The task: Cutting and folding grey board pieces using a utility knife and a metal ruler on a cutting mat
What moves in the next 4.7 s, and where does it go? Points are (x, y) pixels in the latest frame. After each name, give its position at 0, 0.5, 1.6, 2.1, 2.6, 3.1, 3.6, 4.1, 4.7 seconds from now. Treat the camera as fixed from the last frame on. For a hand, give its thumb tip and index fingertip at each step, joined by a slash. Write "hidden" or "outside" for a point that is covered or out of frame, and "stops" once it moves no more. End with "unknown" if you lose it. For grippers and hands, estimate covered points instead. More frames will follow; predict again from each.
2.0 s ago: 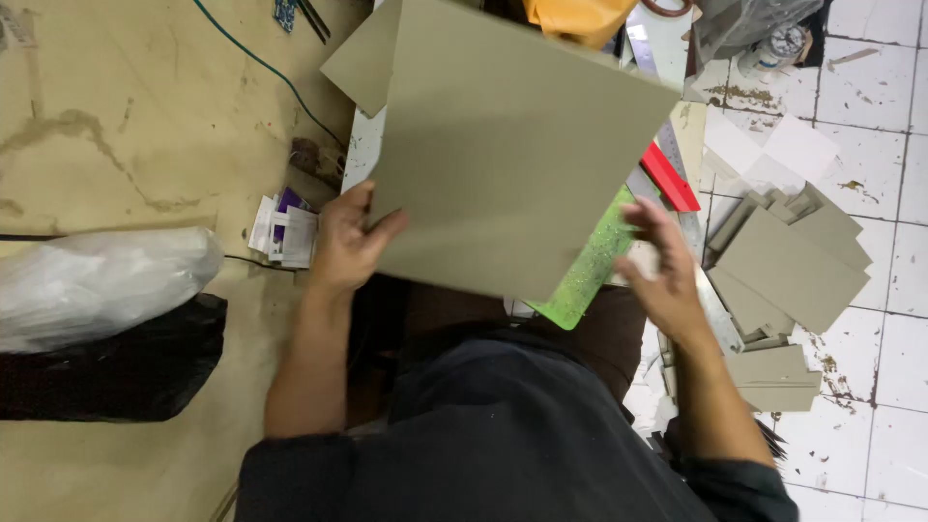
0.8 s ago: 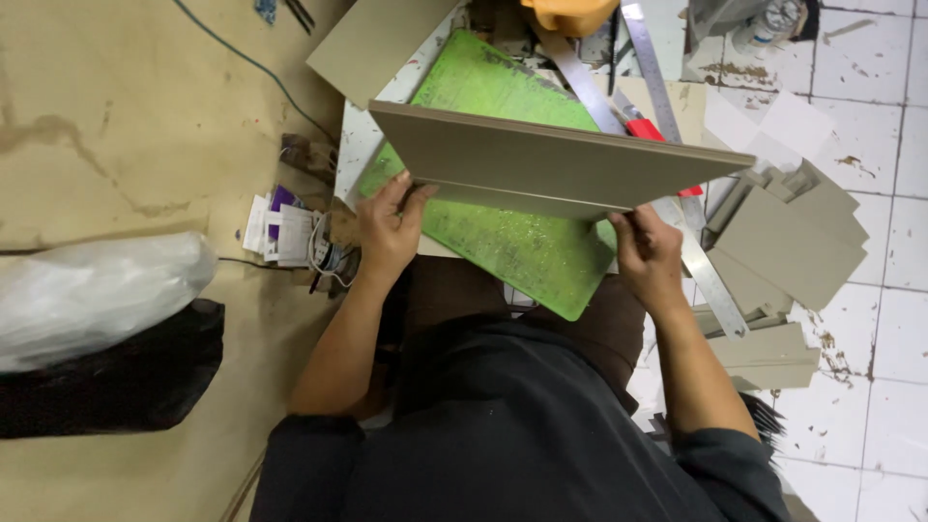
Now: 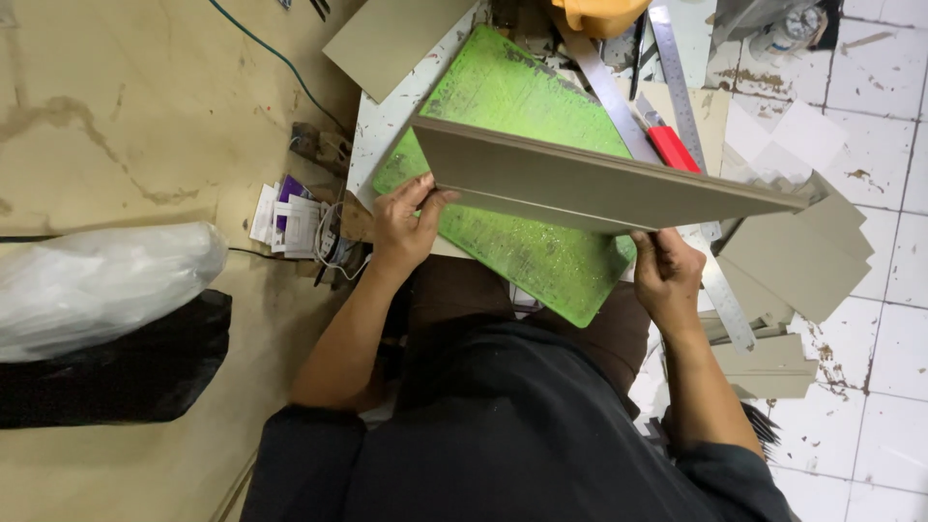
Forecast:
large grey board sheets: (577, 178) (567, 158) (521, 187) (519, 185) (517, 185) (518, 184) (518, 183) (519, 175) (517, 175)
left hand: (448, 192)/(446, 173) (426, 190)/(423, 174) (458, 139)/(458, 122) (459, 133)/(456, 116) (463, 112)/(445, 118) (465, 88)/(440, 112) (466, 82)/(442, 105) (463, 72)/(442, 92) (379, 36)/(361, 23)
right hand: (643, 231)/(637, 246) (592, 274)/(598, 299) (507, 302)/(497, 303) (568, 245)/(567, 229) (569, 243)/(564, 226) (573, 258)/(562, 232) (585, 248)/(584, 229) (585, 239)/(584, 222) (591, 244)/(591, 223)

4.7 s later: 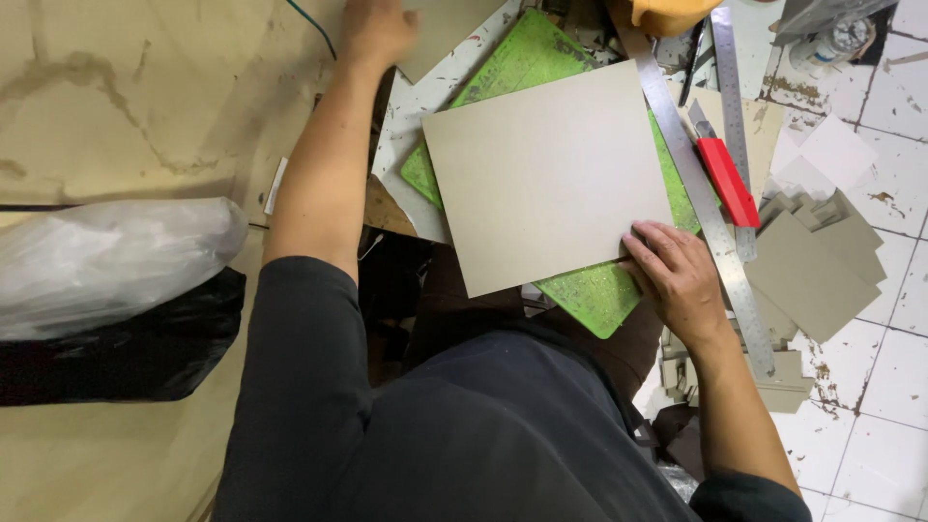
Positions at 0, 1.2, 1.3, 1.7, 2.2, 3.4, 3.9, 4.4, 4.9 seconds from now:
small rectangular grey board: (442, 26) outside (919, 425) (811, 337) hidden hidden hidden hidden hidden
green cutting mat: (558, 174) (558, 174) (558, 174) (558, 174) (558, 174) (557, 167) (562, 168) (572, 171) (577, 171)
long metal ruler: (682, 152) (682, 152) (682, 152) (682, 152) (682, 152) (677, 163) (620, 166) (605, 164) (607, 170)
red utility knife: (722, 173) (722, 173) (722, 173) (722, 173) (722, 173) (763, 307) (666, 312) (652, 312) (644, 313)
left hand: (414, 10)/outside (541, 269)/(542, 238) (494, 222)/(484, 204) (369, 184)/(358, 182) (365, 163)/(346, 150) (408, 171)/(399, 147) (409, 172)/(399, 152) (420, 172)/(410, 152) (434, 198)/(412, 169)
right hand: (622, 259)/(625, 238) (885, 448)/(919, 444) (857, 449)/(881, 461) (786, 356)/(787, 356) (732, 223)/(765, 193) (719, 318)/(729, 284) (636, 315)/(660, 286) (622, 314)/(648, 284) (621, 311)/(645, 277)

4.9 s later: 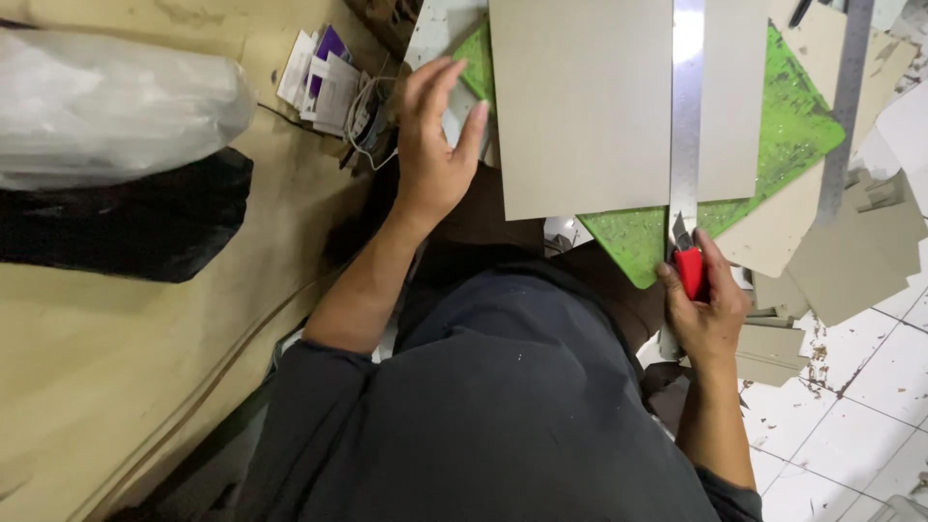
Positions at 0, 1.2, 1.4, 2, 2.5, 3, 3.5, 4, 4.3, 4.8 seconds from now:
long metal ruler: (686, 101) (677, 119) (671, 106) (593, 88) (583, 85) (578, 86) (579, 85) (575, 79) (577, 64) (591, 37)
red utility knife: (690, 273) (682, 306) (671, 317) (607, 301) (597, 286) (592, 283) (590, 283) (584, 278) (578, 263) (616, 261)
left hand: (483, 104)/(463, 62) (576, 123)/(582, 35) (579, 125)/(578, 25) (575, 139)/outside (578, 138)/(579, 2) (573, 138)/(576, 2) (572, 138)/(577, 2) (571, 136)/(575, 1) (570, 133)/(584, 9) (581, 135)/(591, 8)
right hand: (664, 267)/(701, 234) (648, 311)/(696, 265) (637, 309)/(681, 274) (587, 295)/(621, 259) (579, 282)/(613, 245) (576, 281)/(609, 242) (577, 280)/(608, 243) (574, 281)/(605, 240) (571, 278)/(612, 227) (609, 272)/(649, 239)

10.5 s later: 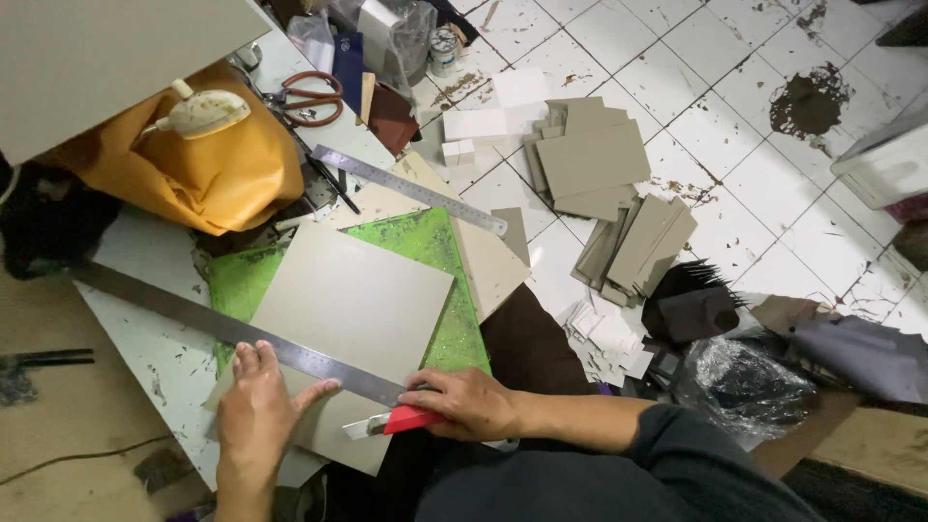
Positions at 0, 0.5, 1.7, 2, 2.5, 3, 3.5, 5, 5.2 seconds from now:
long metal ruler: (278, 351) (277, 350) (282, 351) (285, 353) (302, 363) stops
red utility knife: (405, 419) (408, 419) (409, 418) (411, 418) (422, 420) stops

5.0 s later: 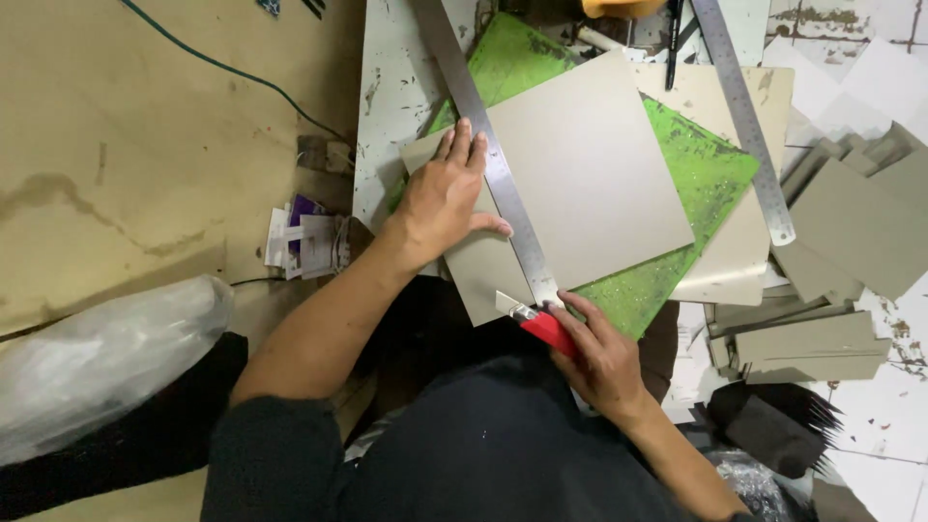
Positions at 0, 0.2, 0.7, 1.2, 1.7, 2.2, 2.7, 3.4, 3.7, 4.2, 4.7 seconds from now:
long metal ruler: (503, 188) (503, 185) (500, 180) (501, 180) (501, 180) (500, 178) (502, 189) (496, 188) (492, 170) stops
red utility knife: (545, 329) (548, 328) (555, 339) (554, 341) (552, 343) (548, 347) (604, 218) (617, 226) stops
black pen: (674, 45) (674, 45) (674, 45) (674, 45) (674, 45) (674, 45) (674, 45) (710, 72) (758, 223) (676, 280) (635, 282)
left hand: (504, 240)/(483, 137) (507, 241)/(484, 136) (515, 235)/(480, 129) (514, 235)/(480, 130) (513, 236)/(479, 133) (514, 237)/(480, 130) (508, 244)/(505, 140) (508, 240)/(499, 139) (507, 247)/(504, 150) stops
right hand: (553, 347)/(549, 311) (557, 346)/(552, 310) (561, 350)/(564, 314) (561, 354)/(564, 320) (560, 355)/(561, 321) (556, 360)/(557, 325) (598, 232)/(619, 204) (658, 86)/(646, 69) (710, 201)/(717, 185) (635, 273)/(649, 267) (583, 281)/(587, 274)

